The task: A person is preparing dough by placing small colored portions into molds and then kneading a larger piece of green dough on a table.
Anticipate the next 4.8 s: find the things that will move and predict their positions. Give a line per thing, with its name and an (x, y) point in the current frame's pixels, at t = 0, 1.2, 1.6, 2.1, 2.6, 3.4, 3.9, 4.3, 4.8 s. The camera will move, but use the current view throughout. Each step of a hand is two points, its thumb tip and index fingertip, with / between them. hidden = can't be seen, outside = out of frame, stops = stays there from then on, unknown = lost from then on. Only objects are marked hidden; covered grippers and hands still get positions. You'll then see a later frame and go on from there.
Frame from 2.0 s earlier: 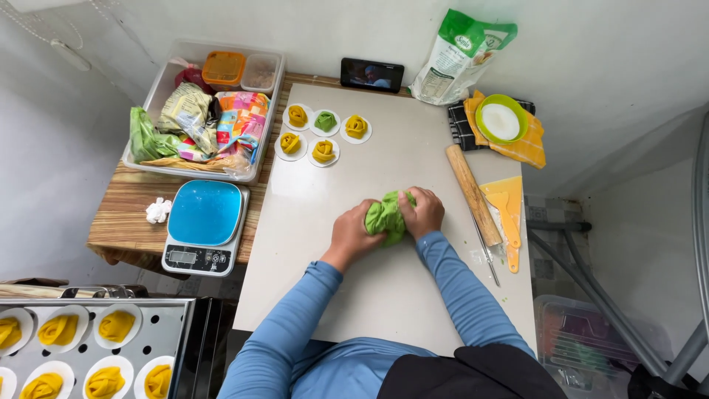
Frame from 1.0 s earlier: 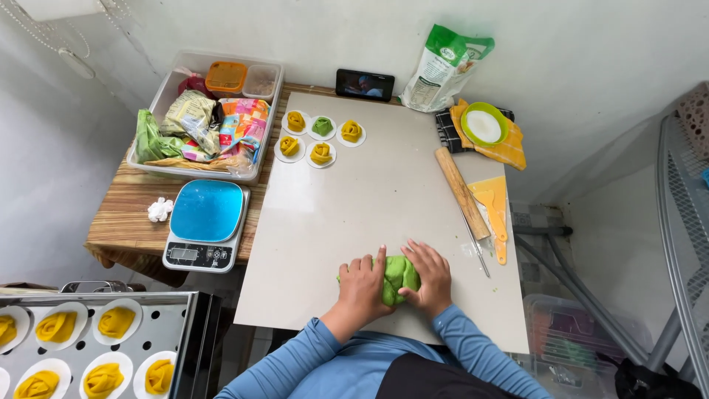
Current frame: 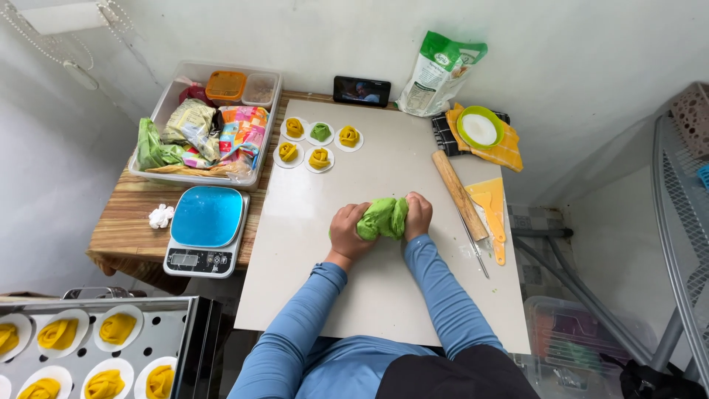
large green dough lump: (383, 218) (383, 232) (390, 234) (387, 210) (388, 215) (380, 232) (376, 211) (377, 210) (384, 229)
left hand: (382, 228)/(370, 205) (391, 247)/(365, 209) (400, 249)/(370, 211) (379, 196)/(371, 194) (393, 228)/(368, 182) (392, 229)/(381, 200) (377, 184)/(360, 171) (372, 179)/(366, 184) (391, 267)/(364, 200)
right hand: (410, 198)/(406, 209) (382, 222)/(394, 206) (389, 228)/(398, 209) (393, 179)/(397, 185) (406, 197)/(408, 203) (400, 198)/(389, 210) (395, 174)/(404, 177) (385, 177)/(391, 192) (380, 271)/(400, 201)

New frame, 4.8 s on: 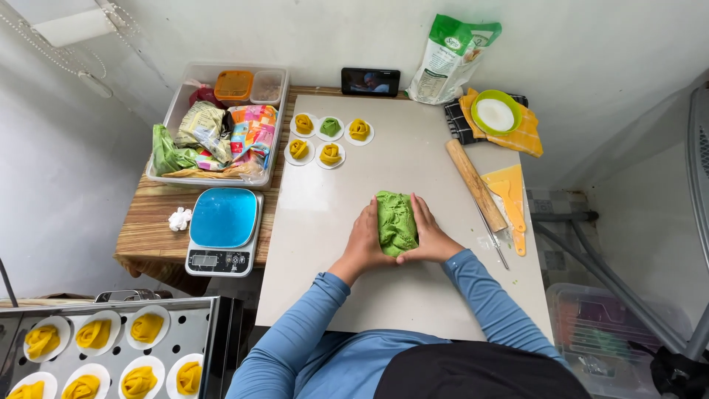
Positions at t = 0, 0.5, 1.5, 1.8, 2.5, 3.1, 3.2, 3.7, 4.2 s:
large green dough lump: (395, 223) (395, 212) (401, 198) (402, 236) (400, 250) (398, 210) (399, 205) (401, 215) (403, 241)
left hand: (404, 261)/(375, 195) (396, 236)/(379, 189) (396, 215)/(384, 185) (396, 262)/(376, 230) (396, 235)/(399, 227) (383, 182)/(391, 190) (381, 176)/(389, 186) (379, 201)/(388, 201) (382, 247)/(350, 228)
right hand: (393, 265)/(411, 193) (400, 234)/(399, 189) (408, 210)/(419, 184) (415, 259)/(419, 226) (409, 236)/(395, 228) (411, 174)/(404, 188) (410, 171)/(404, 183) (424, 201)/(413, 205) (437, 230)/(451, 214)

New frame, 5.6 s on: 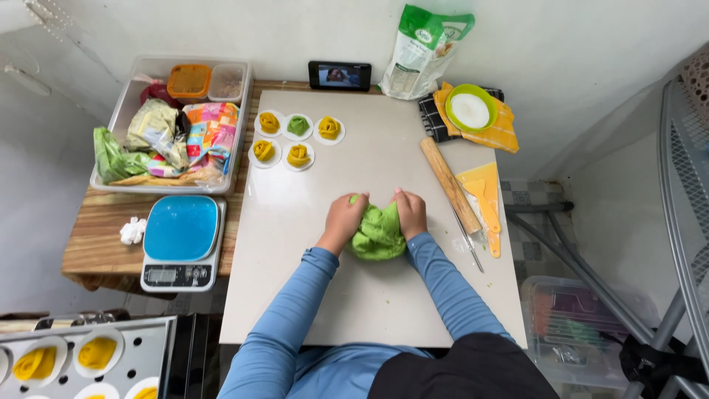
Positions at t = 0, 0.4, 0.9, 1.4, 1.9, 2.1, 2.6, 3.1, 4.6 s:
large green dough lump: (378, 231) (382, 244) (377, 231) (373, 213) (371, 207) (369, 212) (372, 247) (374, 253) (370, 210)
left hand: (367, 200)/(366, 209) (377, 222)/(360, 207) (379, 210)/(364, 198) (374, 179)/(363, 189) (367, 173)/(357, 187) (366, 180)/(355, 192) (366, 223)/(354, 227) (361, 225)/(346, 214) (368, 182)/(362, 189)
right hand: (399, 189)/(390, 206) (405, 216)/(402, 207) (384, 202)/(383, 197) (382, 171)/(379, 184) (378, 165)/(378, 176) (387, 172)/(384, 183) (394, 214)/(392, 226) (390, 218)/(394, 217) (380, 177)/(378, 184)

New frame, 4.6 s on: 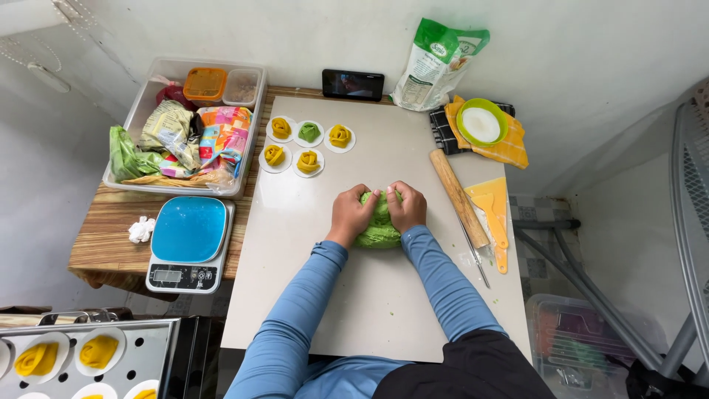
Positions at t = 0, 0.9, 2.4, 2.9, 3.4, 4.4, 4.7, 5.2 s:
large green dough lump: (379, 221) (389, 288) (375, 226) (392, 277) (386, 264) (377, 221) (376, 229) (382, 228)
left hand: (378, 192)/(371, 199) (394, 317)/(369, 252) (373, 228)/(368, 200) (386, 260)/(375, 236) (378, 260)/(374, 238) (358, 198)/(353, 211) (354, 204)/(349, 222) (369, 217)/(326, 211)
right hand: (391, 188)/(388, 195) (394, 282)/(401, 274) (390, 203)/(386, 200) (402, 249)/(403, 245) (390, 248)/(381, 241) (378, 188)/(387, 207) (382, 198)/(394, 215) (409, 215)/(435, 211)

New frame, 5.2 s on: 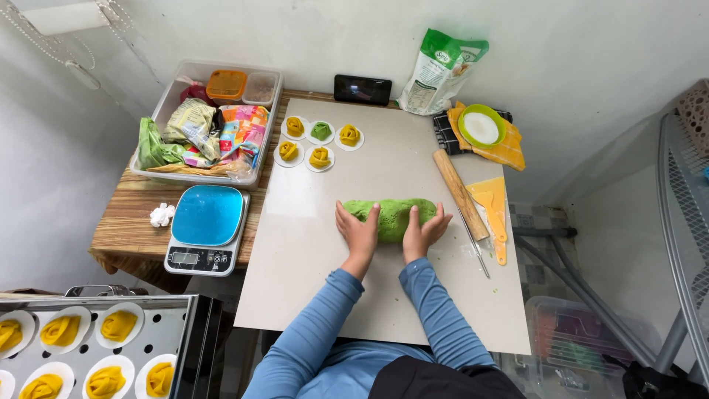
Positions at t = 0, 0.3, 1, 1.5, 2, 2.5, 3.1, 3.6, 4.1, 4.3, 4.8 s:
left hand: (378, 206)/(338, 202) (394, 195)/(368, 189) (384, 193)/(374, 202) (382, 189)/(373, 198) (381, 188)/(373, 200) (381, 187)/(373, 200) (381, 188)/(373, 201) (380, 187)/(373, 201) (378, 186)/(372, 201) (378, 186)/(372, 201) (368, 190)/(373, 189)
right hand: (415, 207)/(439, 205) (412, 188)/(415, 187) (399, 190)/(401, 194) (403, 207)/(415, 193) (379, 326)/(374, 282) (392, 312)/(401, 271) (428, 258)/(452, 236) (434, 277)/(447, 263) (482, 298)/(481, 290) (492, 292)/(487, 292) (504, 245)/(515, 236)

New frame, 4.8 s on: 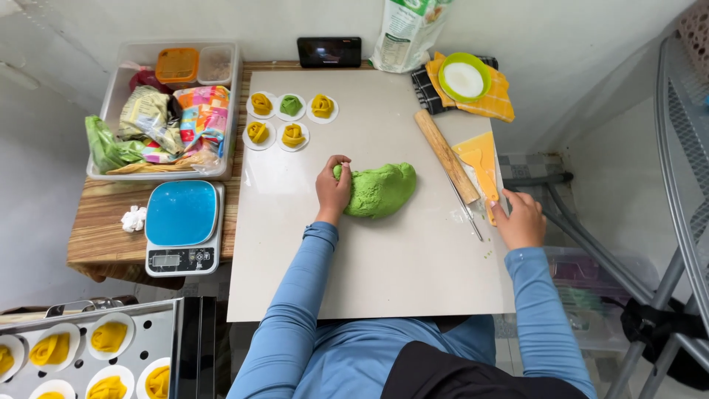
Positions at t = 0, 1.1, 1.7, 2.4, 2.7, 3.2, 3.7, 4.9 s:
small yellow plastic scraper: (482, 172) (484, 163) (493, 151) (379, 194) (383, 197) (384, 205) (382, 211) (359, 180)
left hand: (343, 164)/(348, 163) (372, 216)/(359, 163) (371, 208)/(359, 175) (371, 200)/(358, 181) (368, 199)/(356, 184) (375, 215)/(360, 179) (365, 207)/(351, 177) (351, 200)/(344, 178)
right hand: (493, 204)/(504, 194) (498, 165)/(510, 170) (489, 150)/(499, 148) (405, 177)/(394, 196) (405, 175)/(394, 194) (395, 181)/(391, 202) (399, 177)/(397, 197) (366, 150)/(364, 172)

